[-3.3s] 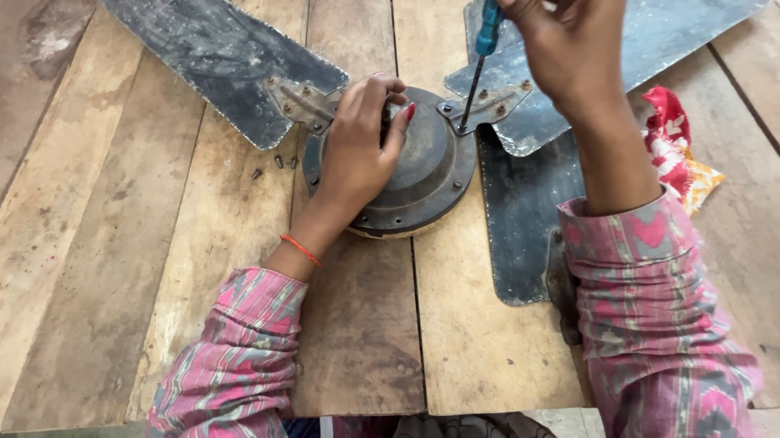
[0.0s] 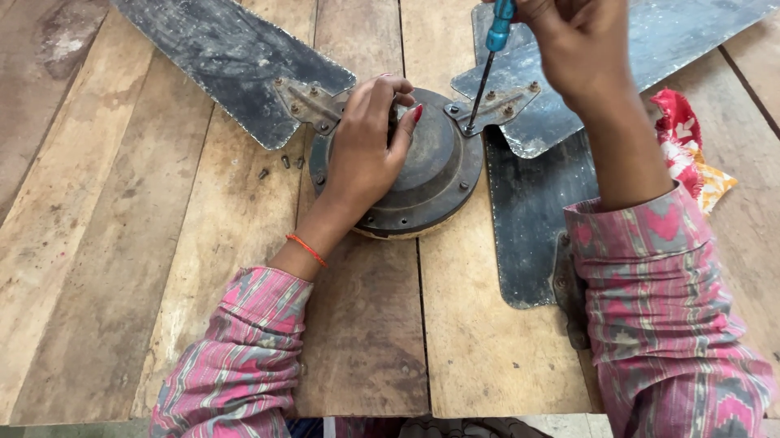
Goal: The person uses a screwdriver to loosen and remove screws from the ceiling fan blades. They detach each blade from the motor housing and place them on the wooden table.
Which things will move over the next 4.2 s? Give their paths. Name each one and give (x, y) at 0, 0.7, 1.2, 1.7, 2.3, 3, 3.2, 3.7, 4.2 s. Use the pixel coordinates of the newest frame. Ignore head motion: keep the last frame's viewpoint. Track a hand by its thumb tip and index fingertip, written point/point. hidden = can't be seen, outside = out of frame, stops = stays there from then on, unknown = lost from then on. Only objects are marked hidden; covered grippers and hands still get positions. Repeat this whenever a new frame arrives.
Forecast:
blue-handled screwdriver: (494, 51) (502, 41) (503, 38) (519, 72) (534, 104) (524, 104) (524, 106) (519, 102) (499, 85)
small dark screw: (469, 130) (469, 129) (468, 126) (470, 128) hidden hidden hidden hidden (442, 109)
left hand: (416, 111)/(406, 90) (412, 112)/(404, 91) (415, 110)/(405, 88) (415, 114)/(405, 93) (417, 111)/(407, 89) (416, 112)/(406, 89) (417, 111)/(407, 89) (418, 109)/(408, 88) (435, 117)/(423, 85)

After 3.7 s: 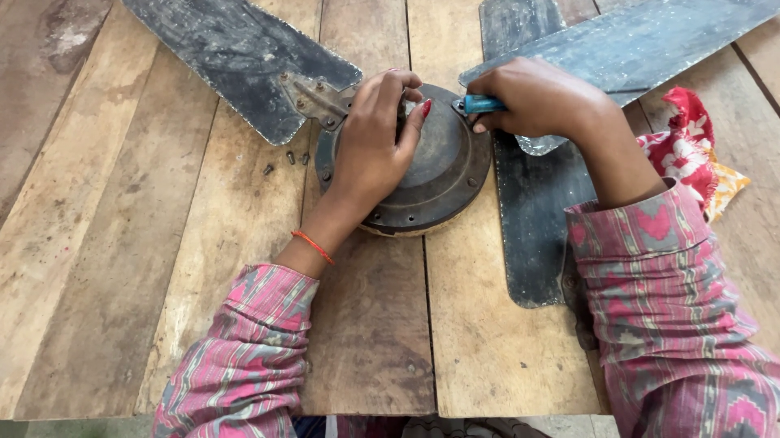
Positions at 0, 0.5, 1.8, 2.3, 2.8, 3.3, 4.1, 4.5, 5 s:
blue-handled screwdriver: (526, 100) (507, 82) (497, 87) (497, 83) (497, 84) (498, 83) (524, 46) (535, 39) (543, 35)
small dark screw: hidden (449, 106) hidden (286, 192) stops
left hand: (424, 107)/(415, 84) (442, 115)/(429, 82) (279, 147)/(282, 143) (319, 127)/(302, 98) (331, 116)/(331, 125) (328, 116)/(315, 138) (427, 107)/(409, 91) stops
right hand: (481, 128)/(484, 105) (453, 109)/(461, 82) (446, 103)/(460, 81) (448, 96)/(461, 77) (449, 98)/(462, 79) (448, 98)/(461, 77) outside outside outside

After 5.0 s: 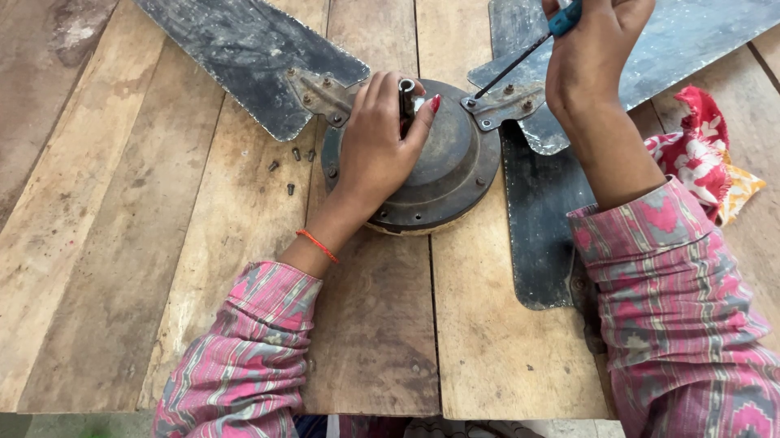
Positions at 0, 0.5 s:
left hand: (433, 103)/(413, 94) (452, 120)/(409, 91)

